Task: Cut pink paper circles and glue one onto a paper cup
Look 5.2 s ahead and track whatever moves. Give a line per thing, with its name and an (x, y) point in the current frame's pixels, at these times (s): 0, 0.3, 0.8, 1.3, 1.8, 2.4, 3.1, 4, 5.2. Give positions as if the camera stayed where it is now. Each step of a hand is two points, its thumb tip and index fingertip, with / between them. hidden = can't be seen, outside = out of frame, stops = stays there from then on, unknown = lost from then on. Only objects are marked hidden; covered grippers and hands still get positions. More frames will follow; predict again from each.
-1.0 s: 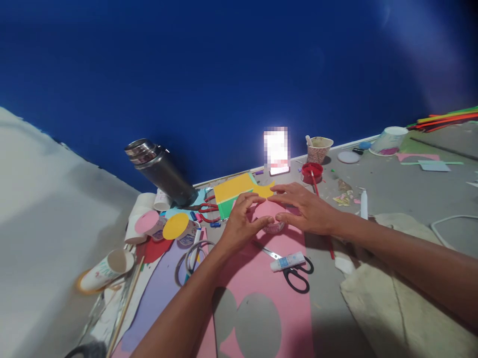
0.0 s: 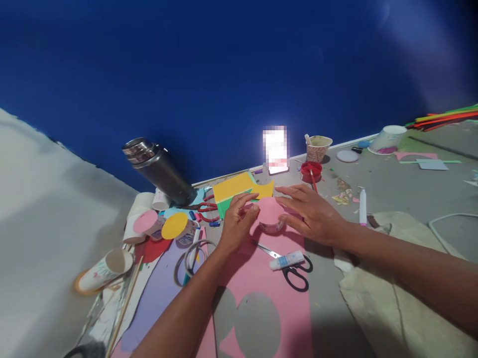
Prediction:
left hand: (259, 206)/(260, 197) (262, 210)/(263, 202) (261, 213)/(262, 205) (261, 212)/(261, 203) (263, 212)/(263, 203) (265, 213)/(266, 197) (270, 219)/(260, 191) (268, 226)/(266, 198) (277, 228)/(266, 193)
right hand: (279, 215)/(273, 202) (279, 211)/(272, 201) (277, 216)/(271, 202) (275, 215)/(271, 201) (270, 215)/(268, 200) (271, 216)/(266, 200) (284, 199)/(276, 187) (286, 208)/(273, 202) (283, 206)/(274, 199)

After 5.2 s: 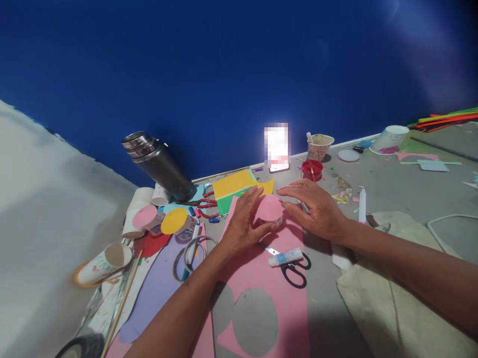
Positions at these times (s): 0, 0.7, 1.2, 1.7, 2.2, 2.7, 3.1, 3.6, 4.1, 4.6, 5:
pink paper circle: (269, 208) (257, 196) (230, 187) (267, 213) (268, 215) (272, 220) (268, 215) (270, 220) (267, 216) (268, 216) (272, 213)
white and blue glue tube: (285, 258) (283, 258) (274, 243) (283, 207) (284, 212) (287, 213) (292, 208) (285, 216) (291, 219) (289, 222) (286, 228)
left hand: (276, 225)/(266, 190) (249, 197)/(254, 202) (232, 192)/(231, 190) (266, 220)/(273, 198) (259, 213)/(265, 191) (264, 217)/(268, 196) (259, 219)/(262, 193) (267, 210)/(272, 222) (262, 204)/(276, 202) (260, 206)/(276, 202) (271, 209)/(275, 199)
right hand: (283, 204)/(274, 197) (284, 259)/(292, 252) (282, 245)/(282, 242) (286, 212)/(281, 204) (289, 215)/(286, 211) (291, 216)/(287, 211) (296, 210)/(291, 209) (292, 218)/(289, 217) (291, 220)/(289, 223) (292, 222)/(289, 222) (285, 229)/(282, 225)

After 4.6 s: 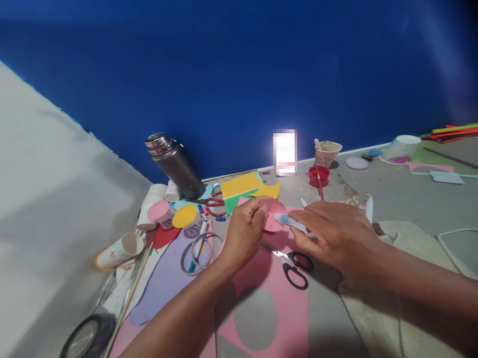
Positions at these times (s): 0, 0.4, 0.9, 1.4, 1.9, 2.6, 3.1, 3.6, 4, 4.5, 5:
pink paper circle: (273, 215) (278, 213) (272, 214) (255, 195) (263, 200) (273, 211) stops
short patterned paper cup: (271, 220) (271, 220) (271, 220) (271, 220) (271, 220) (271, 220) (280, 223) (281, 223) (277, 224) (273, 226) (274, 228)
white and blue glue tube: (293, 223) (290, 228) (298, 221) (300, 190) (297, 185) (296, 202) stops
left hand: (266, 206)/(281, 203) (276, 208)/(281, 200) (267, 221)/(271, 196) (252, 200)/(254, 200) (248, 207)/(261, 188) (259, 214)/(270, 198) (272, 221)/(268, 194) (275, 216)/(272, 197) (261, 202)/(263, 204) (264, 202)/(255, 215) (266, 204)/(257, 215)
right hand: (296, 223)/(294, 223) (289, 229)/(286, 225) (297, 222)/(290, 219) (303, 196)/(299, 190) (303, 188)/(298, 189) (282, 213)/(293, 215) (282, 213)/(292, 215) (282, 213)/(292, 215) (279, 211)/(293, 213) stops

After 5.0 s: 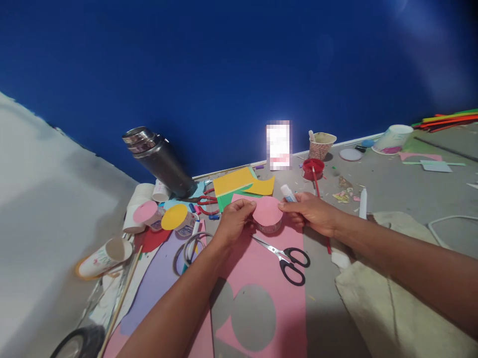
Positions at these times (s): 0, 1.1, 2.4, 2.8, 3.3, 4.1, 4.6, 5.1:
white and blue glue tube: (288, 195) (290, 195) (288, 208) (288, 207) (293, 200) (291, 197) (289, 202) (291, 198)
left hand: (260, 201)/(252, 213) (267, 212)/(267, 195) (269, 216)/(263, 198) (269, 215)/(264, 195) (262, 204)/(263, 191) (254, 202)/(257, 194) (256, 201)/(261, 193) (258, 205)/(259, 191)
right hand: (275, 206)/(290, 209) (276, 205)/(289, 211) (276, 213)/(267, 202) (275, 212)/(266, 202) (279, 207)/(271, 194) (275, 206)/(271, 196) (274, 208)/(267, 194) (276, 203)/(271, 195)

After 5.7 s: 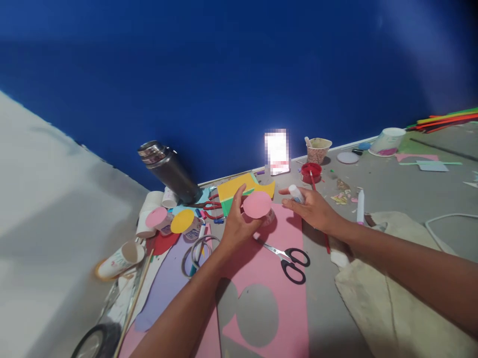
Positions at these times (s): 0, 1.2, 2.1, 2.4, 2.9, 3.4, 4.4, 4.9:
pink paper circle: (257, 205) (148, 247) stops
short patterned paper cup: (264, 219) (163, 254) (162, 250) stops
white and blue glue tube: (297, 194) (290, 221) (289, 229) (288, 231) (282, 210) (282, 211) (287, 212) (287, 212)
pink paper sheet with circular cutouts: (267, 273) (267, 273) (267, 273) (267, 273) (267, 273) (267, 273) (262, 257) (260, 250)
left hand: (265, 218)/(247, 186) (161, 251)/(146, 238) (177, 281)/(186, 291) (186, 287)/(191, 310) (192, 259)/(193, 252) (258, 299)/(256, 260) (289, 343)/(279, 269) (270, 283)/(279, 276)
right hand: (281, 201)/(278, 196) (281, 228)/(276, 214) (289, 230)/(278, 227) (293, 230)/(279, 228) (284, 216)/(286, 212) (282, 215)/(295, 214) (279, 238)/(290, 235) (299, 255)/(305, 257)

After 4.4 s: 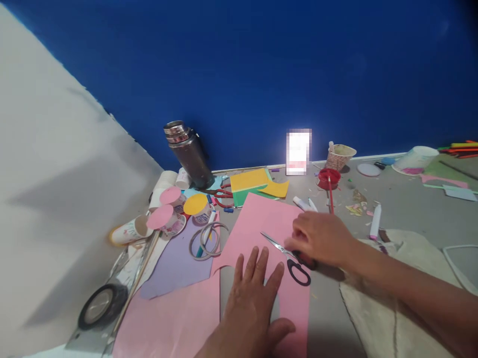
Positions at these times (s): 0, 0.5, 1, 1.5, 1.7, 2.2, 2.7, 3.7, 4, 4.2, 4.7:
black-handled scissors: (288, 255) (293, 252) (294, 226) (308, 195) (304, 197) (289, 230) (287, 231) (280, 249) (280, 248) (283, 243) (278, 256)
pink paper sheet with circular cutouts: (267, 251) (267, 244) (279, 268) (277, 286) (289, 280) (286, 268) (281, 257) (289, 291) (291, 293) (289, 289) (289, 289)
left hand: (285, 333)/(284, 265) (274, 275)/(284, 270) (248, 286)/(265, 300) (234, 247)/(245, 264) (231, 225)/(240, 211) (250, 249)/(241, 223) (246, 243)/(253, 221) outside/(316, 311) outside/(322, 313) (286, 320)/(282, 304) (217, 239)/(224, 244)
right hand: (289, 235)/(301, 234) (307, 255)/(313, 258) (301, 232)/(297, 233) (304, 210)/(301, 206) (302, 215)/(299, 210) (290, 243)/(291, 242) (287, 242)/(291, 243) (287, 255)/(286, 255) (288, 255)/(287, 255) (290, 254)/(287, 254) (285, 259)/(289, 264)

